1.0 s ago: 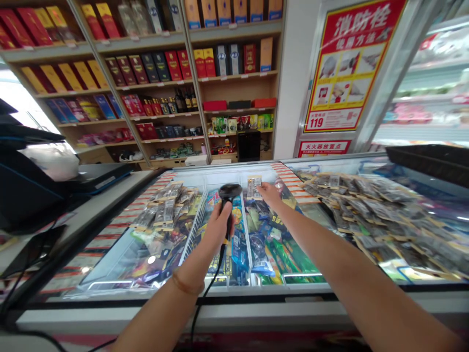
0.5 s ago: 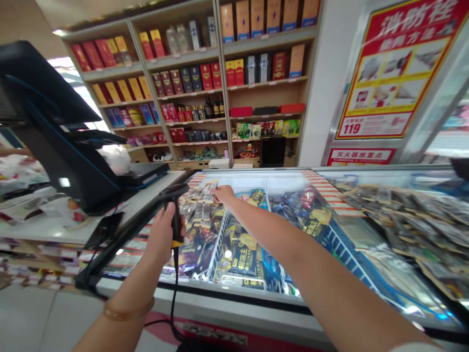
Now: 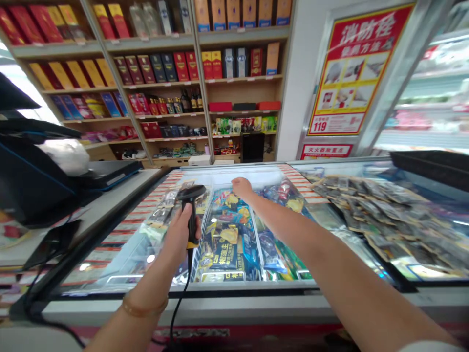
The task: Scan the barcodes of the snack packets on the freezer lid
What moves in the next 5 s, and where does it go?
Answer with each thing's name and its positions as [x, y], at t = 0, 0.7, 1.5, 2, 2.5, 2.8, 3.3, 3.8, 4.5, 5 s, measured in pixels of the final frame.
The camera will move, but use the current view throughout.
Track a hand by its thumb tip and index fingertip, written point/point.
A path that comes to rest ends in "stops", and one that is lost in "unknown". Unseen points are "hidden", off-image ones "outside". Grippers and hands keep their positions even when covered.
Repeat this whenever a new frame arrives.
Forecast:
black handheld barcode scanner: [191, 203] [258, 203] [268, 205] [274, 209] [277, 210] [272, 204] [177, 196] [165, 206] [240, 191] [250, 196]
clear snack packet with tan edges: hidden hidden [282, 183] [281, 184] [281, 184] [282, 184] [226, 188] [204, 194] hidden hidden
left hand: [194, 202]/[193, 214] [265, 203]/[258, 213] [275, 210]/[266, 217] [278, 213]/[271, 219] [280, 216]/[274, 217] [277, 212]/[270, 214] [182, 194]/[181, 204] [170, 205]/[170, 216] [243, 190]/[241, 201] [253, 202]/[249, 209]
right hand: [234, 185]/[230, 183] [293, 188]/[300, 188] [277, 188]/[281, 183] [284, 179]/[284, 180] [282, 181]/[282, 183] [285, 180]/[286, 184] [227, 184]/[232, 188] [206, 191]/[208, 194] [291, 182]/[291, 178] [329, 177]/[339, 173]

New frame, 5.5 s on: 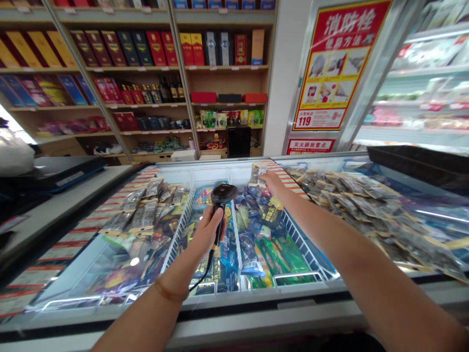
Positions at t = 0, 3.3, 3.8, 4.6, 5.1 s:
black handheld barcode scanner: [221, 201] [231, 201] [233, 204] [242, 207] [246, 209]
clear snack packet with tan edges: hidden hidden [300, 183] [252, 185] [252, 185]
left hand: [223, 208]/[221, 215] [236, 204]/[231, 214] [238, 207]/[233, 216] [246, 212]/[240, 220] [251, 214]/[244, 220]
right hand: [253, 177]/[253, 176] [306, 187]/[321, 180] [297, 190]/[309, 179] [251, 181]/[255, 183] [253, 181]/[256, 182]

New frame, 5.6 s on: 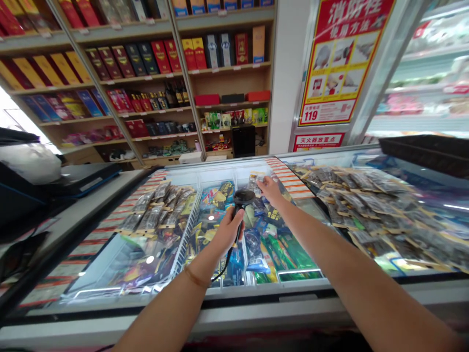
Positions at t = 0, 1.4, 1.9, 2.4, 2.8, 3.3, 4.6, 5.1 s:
black handheld barcode scanner: [242, 203] [214, 197] [235, 201] [233, 203] [228, 202] [235, 204] [237, 204] [107, 224]
clear snack packet with tan edges: hidden hidden hidden [258, 189] [252, 189] [259, 181] [260, 181] [194, 194]
left hand: [245, 208]/[240, 216] [217, 194]/[217, 207] [239, 202]/[236, 211] [238, 203]/[235, 212] [232, 201]/[230, 212] [240, 205]/[236, 215] [241, 204]/[238, 215] [109, 217]/[113, 232]
right hand: [254, 181]/[259, 185] [262, 179]/[259, 177] [308, 170]/[322, 170] [262, 193]/[266, 189] [248, 189]/[255, 188] [257, 177]/[258, 177] [259, 176]/[260, 178] [194, 193]/[199, 196]

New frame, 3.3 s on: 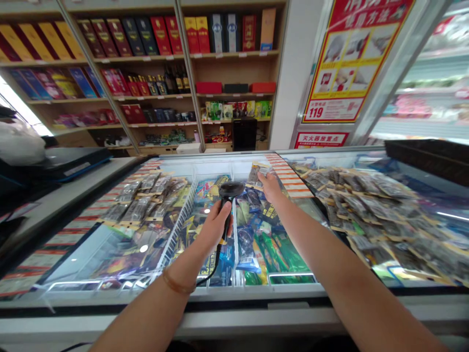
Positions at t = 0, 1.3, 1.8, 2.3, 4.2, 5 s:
black handheld barcode scanner: [229, 198] [230, 199] [79, 213] [70, 229] [228, 201] [231, 204]
clear snack packet with tan edges: [257, 176] [258, 175] [185, 185] [153, 197] hidden hidden
clear snack packet with tan edges: hidden hidden hidden hidden [315, 175] [241, 178]
left hand: [233, 200]/[229, 211] [235, 199]/[231, 211] [80, 206]/[88, 222] [68, 226]/[81, 239] [233, 207]/[229, 215] [237, 209]/[230, 217]
right hand: [255, 171]/[256, 172] [258, 170]/[258, 172] [185, 184]/[191, 187] [143, 196]/[156, 189] [304, 173]/[302, 173] [241, 175]/[243, 177]

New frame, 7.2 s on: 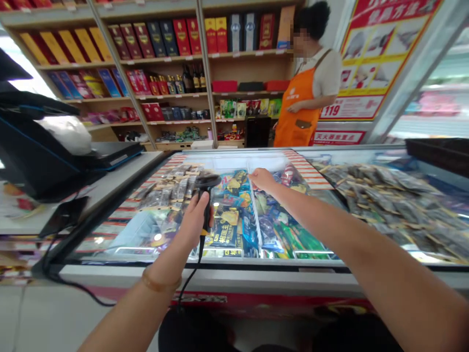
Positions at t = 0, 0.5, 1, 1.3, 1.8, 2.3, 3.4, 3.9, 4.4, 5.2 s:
black handheld barcode scanner: [205, 192] [271, 182] [267, 185] [271, 187] [275, 191] [280, 192] [174, 194] [247, 178] [271, 186] [268, 186]
clear snack packet with tan edges: hidden hidden [371, 189] [305, 170] [276, 171] [277, 170] hidden hidden hidden hidden
left hand: [211, 190]/[208, 203] [278, 179]/[269, 188] [273, 184]/[265, 193] [278, 187]/[268, 197] [281, 191]/[271, 201] [286, 195]/[275, 203] [179, 192]/[177, 206] [251, 176]/[245, 188] [278, 189]/[268, 198] [274, 190]/[266, 199]
right hand: [244, 177]/[250, 180] [369, 191]/[386, 194] [365, 184]/[376, 183] [303, 163]/[303, 165] [279, 164]/[276, 168] [279, 165]/[277, 170] unknown

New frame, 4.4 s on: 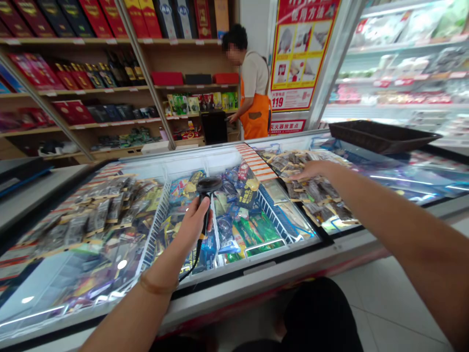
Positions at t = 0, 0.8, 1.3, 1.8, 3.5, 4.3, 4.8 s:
left hand: [211, 196]/[208, 207] [207, 198]/[205, 208] [217, 204]/[213, 211] [216, 202]/[211, 211] [204, 184]/[204, 195] [214, 196]/[211, 205] [212, 197]/[208, 206]

